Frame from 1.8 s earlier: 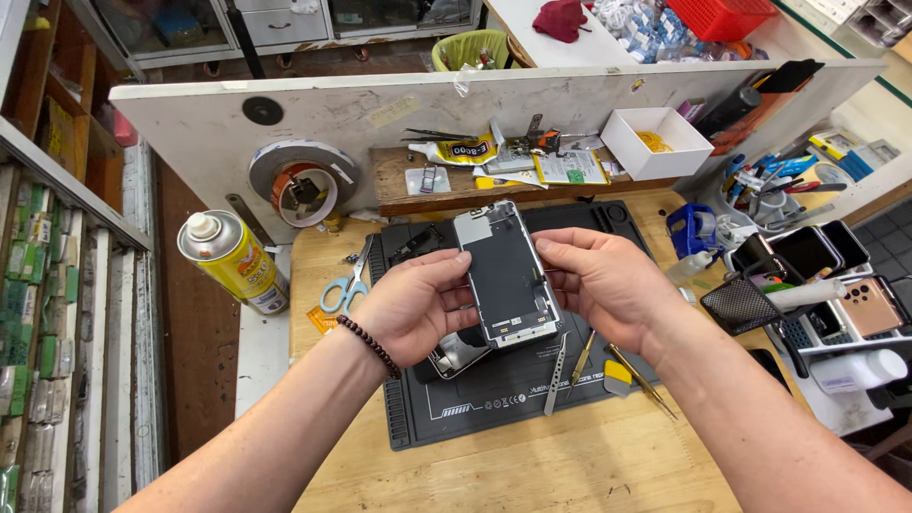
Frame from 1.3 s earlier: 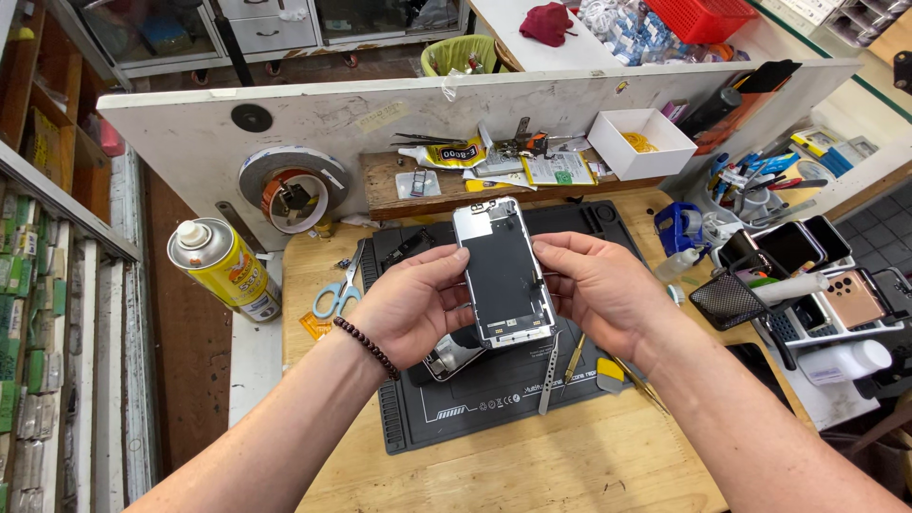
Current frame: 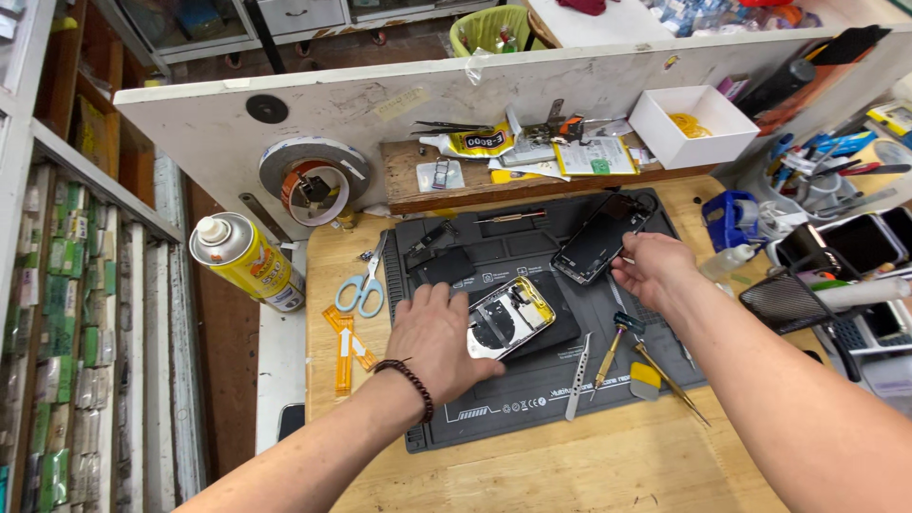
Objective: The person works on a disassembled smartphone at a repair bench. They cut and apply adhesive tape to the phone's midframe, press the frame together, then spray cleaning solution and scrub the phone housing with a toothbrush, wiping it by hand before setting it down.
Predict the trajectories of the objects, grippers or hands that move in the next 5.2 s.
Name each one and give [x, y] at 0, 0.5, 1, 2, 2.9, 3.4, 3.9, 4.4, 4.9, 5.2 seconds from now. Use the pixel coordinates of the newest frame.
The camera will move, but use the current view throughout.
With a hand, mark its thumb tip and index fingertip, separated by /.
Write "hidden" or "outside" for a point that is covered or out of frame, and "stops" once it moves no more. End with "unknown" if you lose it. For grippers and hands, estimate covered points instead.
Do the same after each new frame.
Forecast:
black phone screen assembly: [601, 238] [622, 212] stops
pale pink phone housing: [503, 321] [515, 302] [500, 285] [492, 246] [478, 242] [469, 238] [476, 238] [482, 251] [484, 260] [486, 267]
silver curved tweezers: [579, 378] [579, 378] [579, 378] [579, 378] [585, 379] [646, 299] [570, 258] [556, 279] [560, 288] [558, 294]
left hand: [498, 374]/[459, 314] [512, 343]/[471, 313] [452, 224]/[519, 275] [492, 229]/[517, 227] [441, 214]/[501, 235] [451, 212]/[485, 220] [437, 192]/[499, 242] [451, 193]/[491, 245] [457, 219]/[508, 261] [457, 227]/[505, 266]
right hand: [627, 237]/[629, 240] [604, 266]/[597, 271] [539, 285]/[521, 287] [706, 317]/[717, 308] [576, 336]/[591, 340] [612, 259]/[610, 266] [527, 252]/[515, 245] [521, 271]/[518, 277] [520, 276]/[512, 278] [518, 283]/[515, 287]

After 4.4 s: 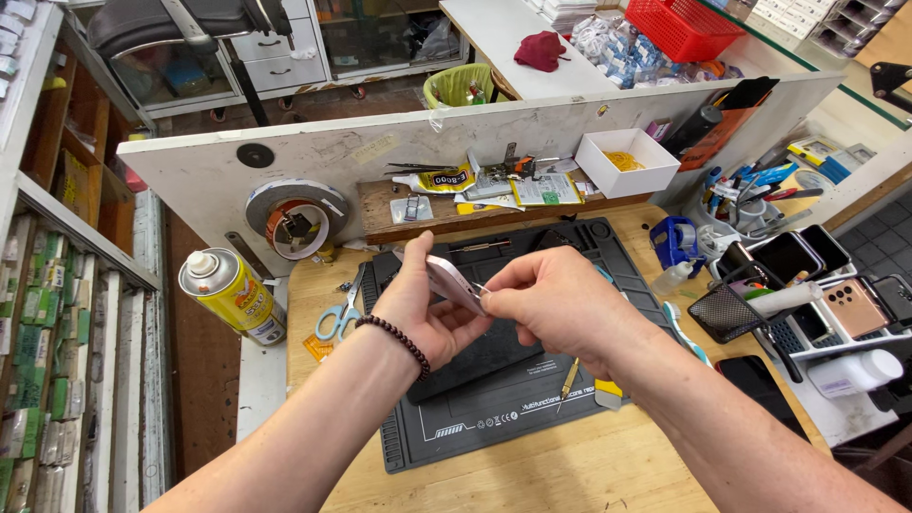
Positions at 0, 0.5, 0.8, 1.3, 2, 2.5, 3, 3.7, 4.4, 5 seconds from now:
left hand: [422, 235]/[461, 280] [429, 258]/[477, 294] [429, 265]/[475, 298] [429, 268]/[470, 281] [425, 268]/[465, 279] [414, 254]/[454, 280] [423, 259]/[457, 288] [414, 263]/[462, 281] [426, 255]/[467, 295] [430, 251]/[472, 290]
right hand: [484, 300]/[483, 306] [484, 304]/[478, 307] [482, 312]/[481, 315] [491, 288]/[483, 293] [476, 288]/[471, 289] [475, 303]/[479, 303] [487, 308]/[494, 290] [487, 290]/[475, 293] [479, 307]/[476, 305] [486, 313]/[490, 303]

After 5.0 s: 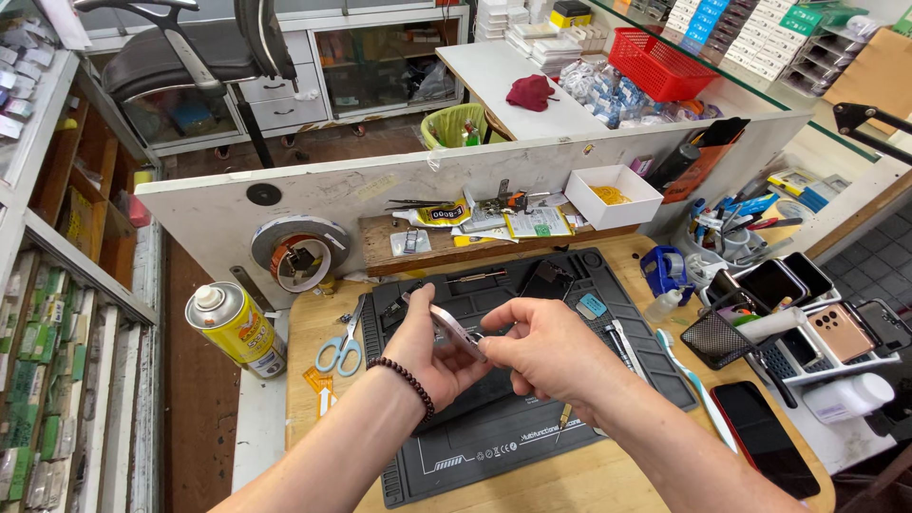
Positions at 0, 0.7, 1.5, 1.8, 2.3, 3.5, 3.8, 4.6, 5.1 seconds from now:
pale pink phone housing: [457, 333] [455, 336] [452, 325] [452, 320] [451, 323] [454, 312] [453, 315] [452, 330] [459, 326]
silver curved tweezers: [479, 336] [479, 330] [479, 318] [479, 313] [477, 321] [486, 316] [482, 318] [472, 333] [484, 319]
right hand: [480, 344]/[484, 334] [482, 335]/[474, 339] [480, 327]/[471, 334] [481, 319]/[474, 327] [478, 330]/[474, 338] [491, 318]/[484, 327] [484, 324]/[477, 333] [468, 344]/[478, 352] [489, 326]/[484, 337]

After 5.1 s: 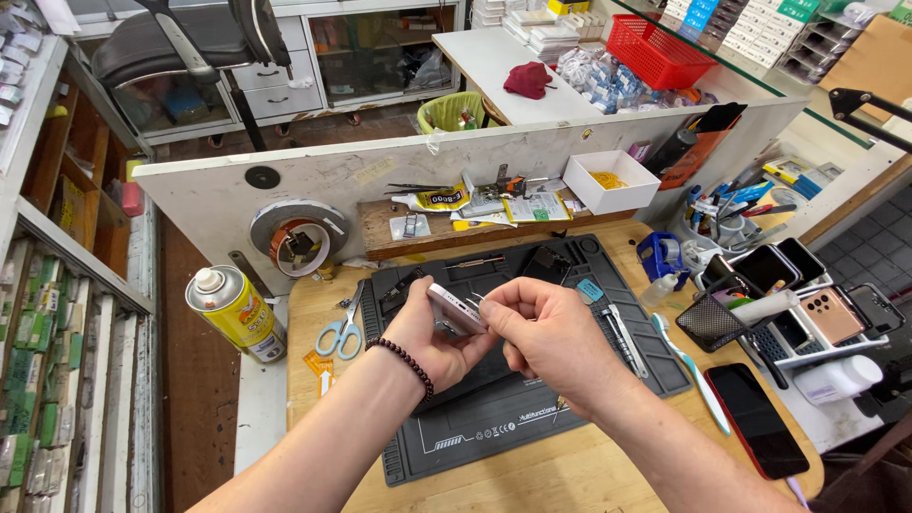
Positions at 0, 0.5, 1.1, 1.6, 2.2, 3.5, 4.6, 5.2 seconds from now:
pale pink phone housing: [456, 309] [455, 312] [455, 318] [491, 326] [415, 323] [228, 364] [199, 365] [212, 353]
silver curved tweezers: [480, 302] [491, 326] [597, 345] [579, 335] stops
white and teal toothbrush: [693, 370] [693, 370] [693, 370] [692, 384] [554, 251] [146, 244] [132, 237] [138, 267]
yellow spray can: [238, 313] [238, 313] [238, 313] [238, 313] [238, 313] [229, 296] [229, 287] [236, 296]
left hand: [427, 277]/[473, 308] [421, 277]/[463, 311] [428, 282]/[466, 325] [475, 285]/[502, 329] [385, 286]/[433, 315] [182, 338]/[245, 326] [151, 339]/[221, 326] [164, 330]/[230, 316]
right hand: [485, 307]/[481, 318] [499, 330]/[495, 333] [592, 348]/[593, 331] [650, 361]/[659, 355] [513, 256]/[515, 254] [214, 272]/[251, 239] [213, 272]/[231, 232] [229, 301]/[224, 245]

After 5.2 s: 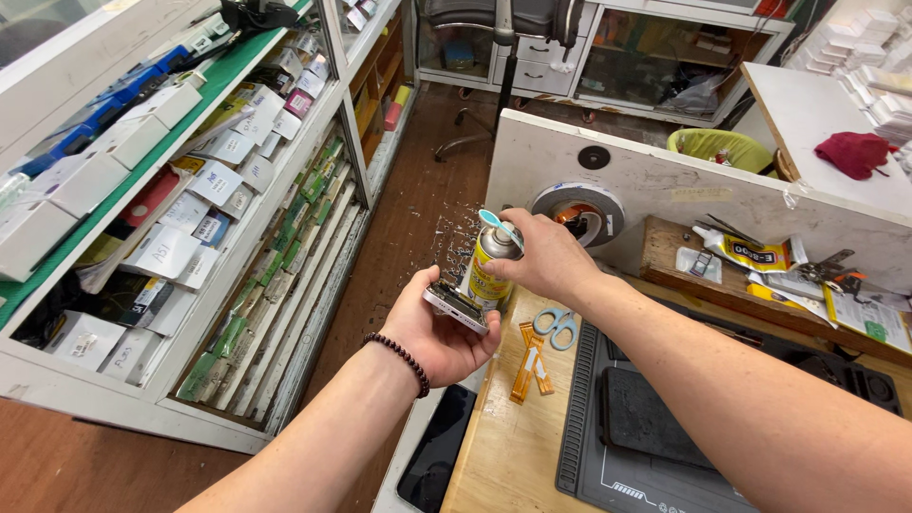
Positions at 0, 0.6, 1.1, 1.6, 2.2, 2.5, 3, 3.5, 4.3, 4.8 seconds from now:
pale pink phone housing: [457, 308] [471, 301] [467, 302] [511, 305] [629, 308] [625, 306] [618, 301] [616, 312] [615, 310] [598, 313]
white and teal toothbrush: [523, 244] [542, 253] [531, 256] [580, 253] [740, 346] [739, 343] [734, 349] [734, 357] [726, 355] [734, 346]
left hand: [434, 268]/[486, 284] [430, 278]/[478, 299] [432, 277]/[486, 295] [479, 272]/[529, 303] [582, 275]/[651, 289] [582, 280]/[643, 289] [584, 268]/[645, 286] [573, 281]/[625, 302] [580, 284]/[628, 300] [563, 287]/[614, 309]
right hand: [487, 269]/[503, 217] [524, 248]/[517, 220] [517, 249]/[506, 223] [563, 245]/[555, 209] [729, 354]/[726, 285] [733, 360]/[726, 291] [728, 359]/[718, 295] stops

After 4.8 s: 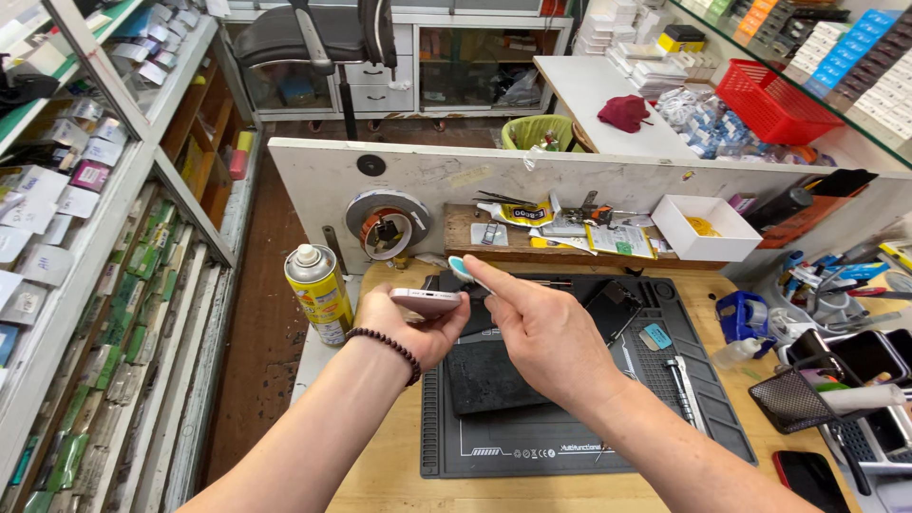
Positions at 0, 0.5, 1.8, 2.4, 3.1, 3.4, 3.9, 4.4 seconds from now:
pale pink phone housing: [425, 302] [414, 300] [411, 305] [405, 297] [405, 295] [412, 310] [469, 335] [457, 337]
white and teal toothbrush: [493, 295] [458, 303] [464, 307] [456, 306] [469, 294] [630, 351] [676, 387] [675, 385]
left hand: [386, 288]/[438, 294] [383, 288]/[423, 285] [374, 288]/[416, 285] [364, 286]/[410, 288] [368, 282]/[412, 283] [381, 280]/[431, 299] [450, 299]/[489, 327] [424, 305]/[473, 322]
right hand: [487, 307]/[468, 260] [456, 309]/[435, 267] [460, 318]/[437, 276] [456, 313]/[435, 271] [468, 306]/[451, 266] [613, 345]/[618, 337] [663, 380]/[668, 372] [618, 390]/[624, 383]

